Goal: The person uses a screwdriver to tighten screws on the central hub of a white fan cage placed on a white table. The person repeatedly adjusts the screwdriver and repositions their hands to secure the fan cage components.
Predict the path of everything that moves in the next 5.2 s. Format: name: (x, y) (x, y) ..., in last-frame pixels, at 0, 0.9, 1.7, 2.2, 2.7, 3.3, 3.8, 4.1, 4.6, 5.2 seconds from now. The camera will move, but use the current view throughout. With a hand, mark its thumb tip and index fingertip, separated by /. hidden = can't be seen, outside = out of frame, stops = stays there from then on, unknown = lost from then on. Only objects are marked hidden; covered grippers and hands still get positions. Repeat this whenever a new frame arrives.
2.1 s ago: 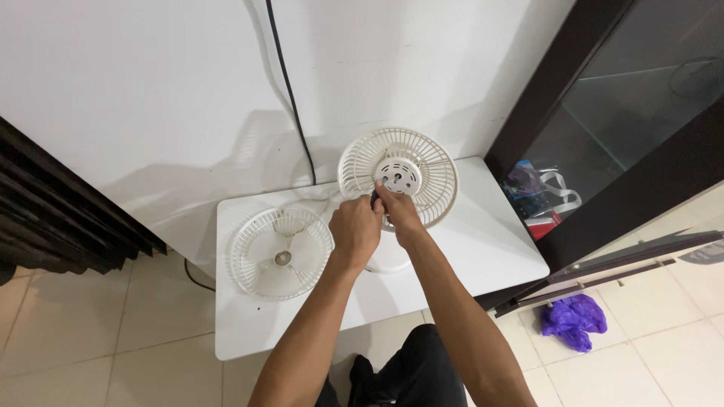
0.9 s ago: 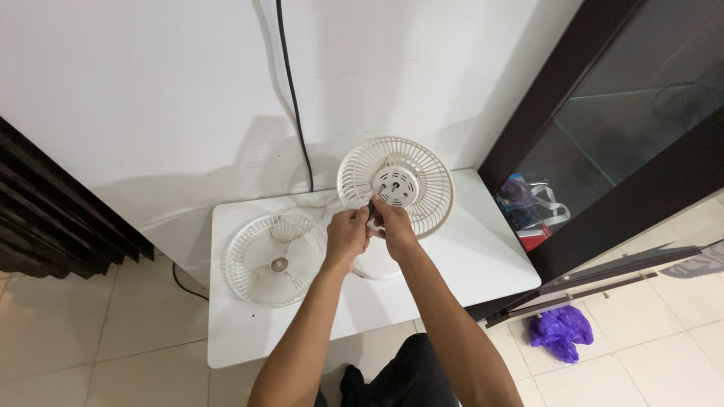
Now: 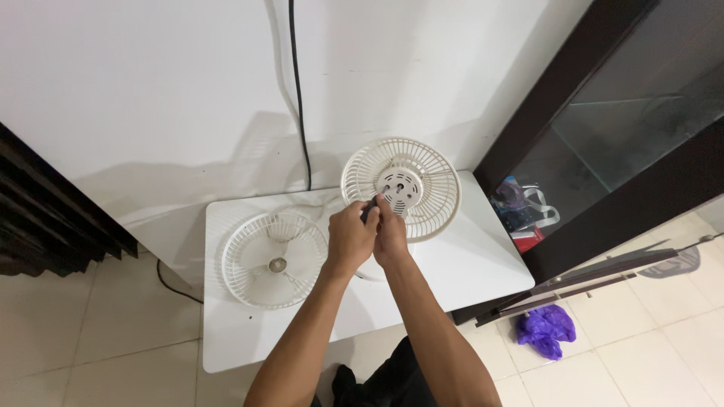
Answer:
black-handled screwdriver: (373, 202) (373, 203) (368, 204) (368, 204) (372, 202) (381, 209) (391, 208) (395, 213) (393, 209) (389, 206)
left hand: (376, 208)/(371, 208) (372, 214)/(364, 206) (366, 216)/(360, 221) (363, 219)/(364, 235) (355, 211)/(353, 210) (349, 176)/(347, 171) (353, 188)/(355, 173) stops
right hand: (382, 198)/(371, 204) (383, 199)/(368, 203) (376, 200)/(365, 208) (376, 201)/(360, 209) (372, 203)/(365, 210) (383, 212)/(373, 217) (396, 216)/(396, 220) (391, 220)/(399, 211) (393, 213)/(391, 222) (382, 215)/(392, 223)

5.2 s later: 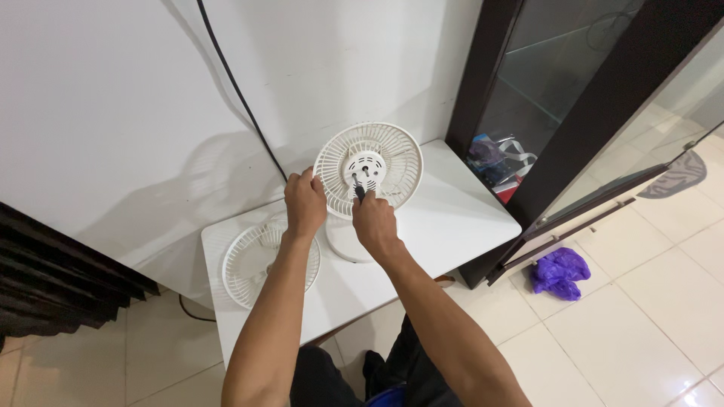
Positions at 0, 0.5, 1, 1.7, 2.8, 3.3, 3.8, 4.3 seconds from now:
black-handled screwdriver: (360, 190) (361, 191) (360, 191) (357, 193) (345, 197) stops
left hand: (317, 178)/(315, 166) (316, 178)/(316, 167) (316, 178)/(316, 166) (313, 188)/(301, 176) (337, 204)/(349, 206) (337, 196)/(353, 203) (346, 194)/(350, 209) (338, 197)/(357, 199)
right hand: (355, 200)/(367, 205) (358, 192)/(362, 208) (356, 199)/(367, 203) (356, 201)/(355, 211) (362, 169)/(360, 187) stops

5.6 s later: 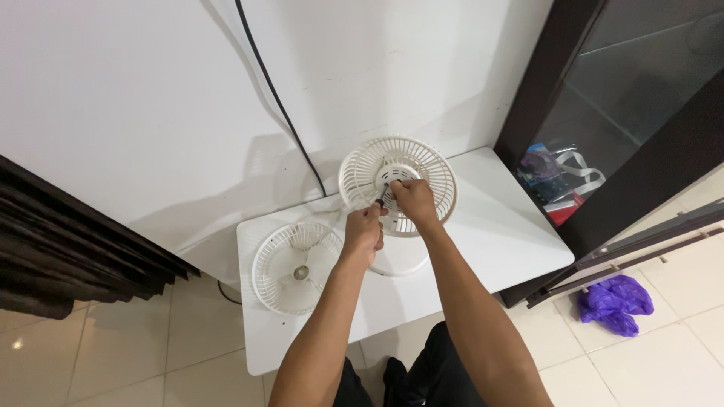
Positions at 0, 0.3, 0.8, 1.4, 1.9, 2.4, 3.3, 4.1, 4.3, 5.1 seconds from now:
left hand: (377, 204)/(385, 214) (379, 201)/(387, 212) (380, 199)/(380, 211) (384, 200)/(385, 207) (380, 201)/(383, 204) (381, 200)/(382, 194) (378, 198)/(386, 197) (371, 199)/(378, 199) (370, 200)/(375, 202) (374, 199)/(370, 199)
right hand: (394, 182)/(395, 198) (396, 180)/(396, 197) (396, 180)/(396, 198) (397, 180)/(396, 197) (396, 181)/(397, 199) (397, 182)/(398, 200) (396, 181)/(398, 201) (386, 191)/(383, 209) stops

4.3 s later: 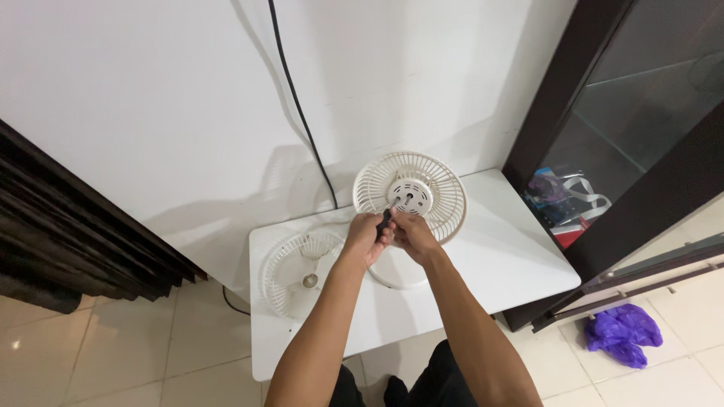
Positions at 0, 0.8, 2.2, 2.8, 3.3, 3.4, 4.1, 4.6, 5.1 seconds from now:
black-handled screwdriver: (386, 217) (387, 212) (395, 230) (408, 231) (405, 221) (405, 220) (402, 210) stops
left hand: (381, 215)/(386, 217) (385, 215)/(381, 214) (361, 177)/(361, 176) (365, 197)/(363, 183) (363, 202)/(360, 185) (361, 201)/(359, 186) (362, 203)/(358, 187) (360, 207)/(358, 185) (357, 197)/(359, 183)
right hand: (394, 208)/(393, 224) (395, 212)/(389, 223) (399, 220)/(388, 229) (409, 241)/(409, 235) (405, 229)/(408, 223) (404, 228)/(406, 222) (404, 243)/(406, 210) (408, 234)/(412, 210) (398, 212)/(400, 223)

